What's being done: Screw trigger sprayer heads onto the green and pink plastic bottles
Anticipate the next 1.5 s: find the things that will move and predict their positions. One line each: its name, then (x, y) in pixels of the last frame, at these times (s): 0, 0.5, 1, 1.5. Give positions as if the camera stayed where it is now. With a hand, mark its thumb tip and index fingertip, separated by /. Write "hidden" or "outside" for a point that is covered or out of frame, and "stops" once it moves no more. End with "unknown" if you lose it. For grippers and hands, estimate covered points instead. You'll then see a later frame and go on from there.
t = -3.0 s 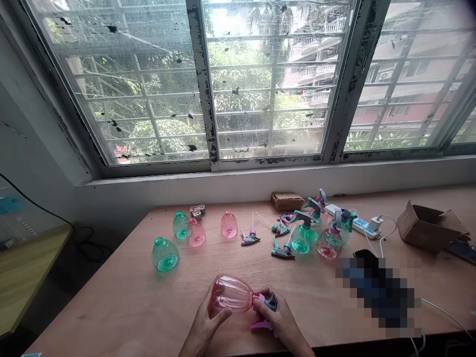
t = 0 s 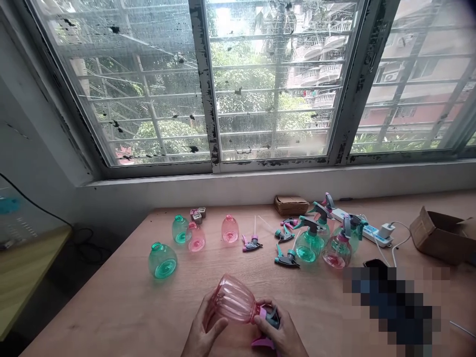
left hand: (224, 316)/(220, 287) (224, 315)/(221, 289) (221, 315)/(219, 296) (220, 319)/(219, 299)

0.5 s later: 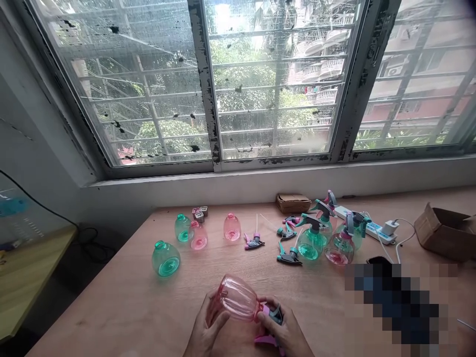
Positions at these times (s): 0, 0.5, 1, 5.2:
pink plastic bottle: (239, 298) (239, 299) (239, 301) (325, 261)
pink and grey sprayer head: (274, 317) (274, 317) (274, 324) (338, 242)
left hand: (227, 311)/(224, 286) (224, 311)/(222, 293) (224, 315)/(222, 296) (169, 243)/(144, 241)

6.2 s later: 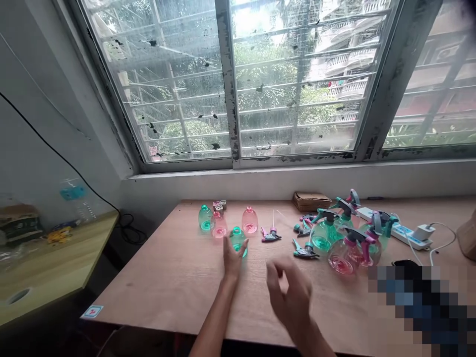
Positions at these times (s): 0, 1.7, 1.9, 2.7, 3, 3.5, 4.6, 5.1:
green plastic bottle: (238, 243) (250, 238) (251, 239) (258, 240) stops
teal and grey sprayer head: (306, 253) (304, 235) (301, 235) (286, 235) stops
left hand: (245, 239)/(234, 231) (241, 233)/(244, 232) (242, 233)/(246, 232) (254, 246)/(254, 231) (254, 248)/(254, 231) (257, 244)/(254, 225) unknown
right hand: (265, 260)/(265, 248) (303, 235)/(296, 240) (298, 236)/(293, 242) (277, 238)/(277, 240) stops

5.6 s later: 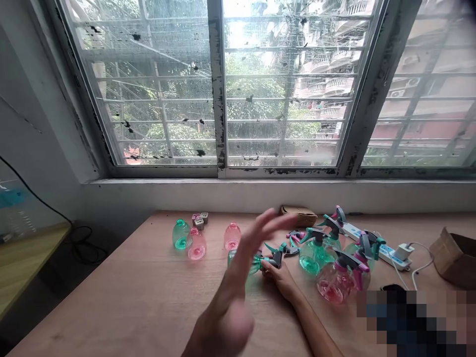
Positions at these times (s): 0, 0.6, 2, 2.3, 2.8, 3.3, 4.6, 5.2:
left hand: (253, 253)/(250, 224) (241, 260)/(238, 247) (249, 265)/(244, 246) (252, 271)/(238, 241) (250, 270)/(239, 242) (248, 267)/(240, 243) (245, 273)/(241, 246) (246, 267)/(241, 244)

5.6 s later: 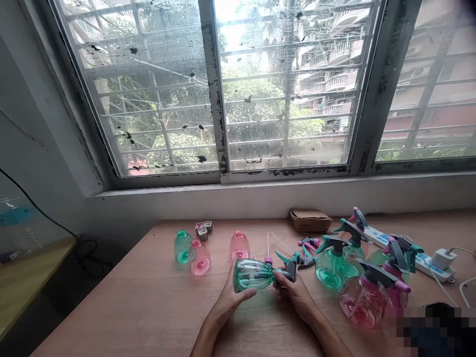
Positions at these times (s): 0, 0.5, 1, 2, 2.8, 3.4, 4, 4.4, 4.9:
left hand: (256, 289)/(243, 253) (258, 293)/(244, 254) (257, 285)/(248, 258) (256, 287)/(244, 255) (258, 293)/(244, 255) (255, 285)/(247, 256) (256, 288)/(251, 261) (256, 286)/(250, 260) (257, 288)/(248, 257)

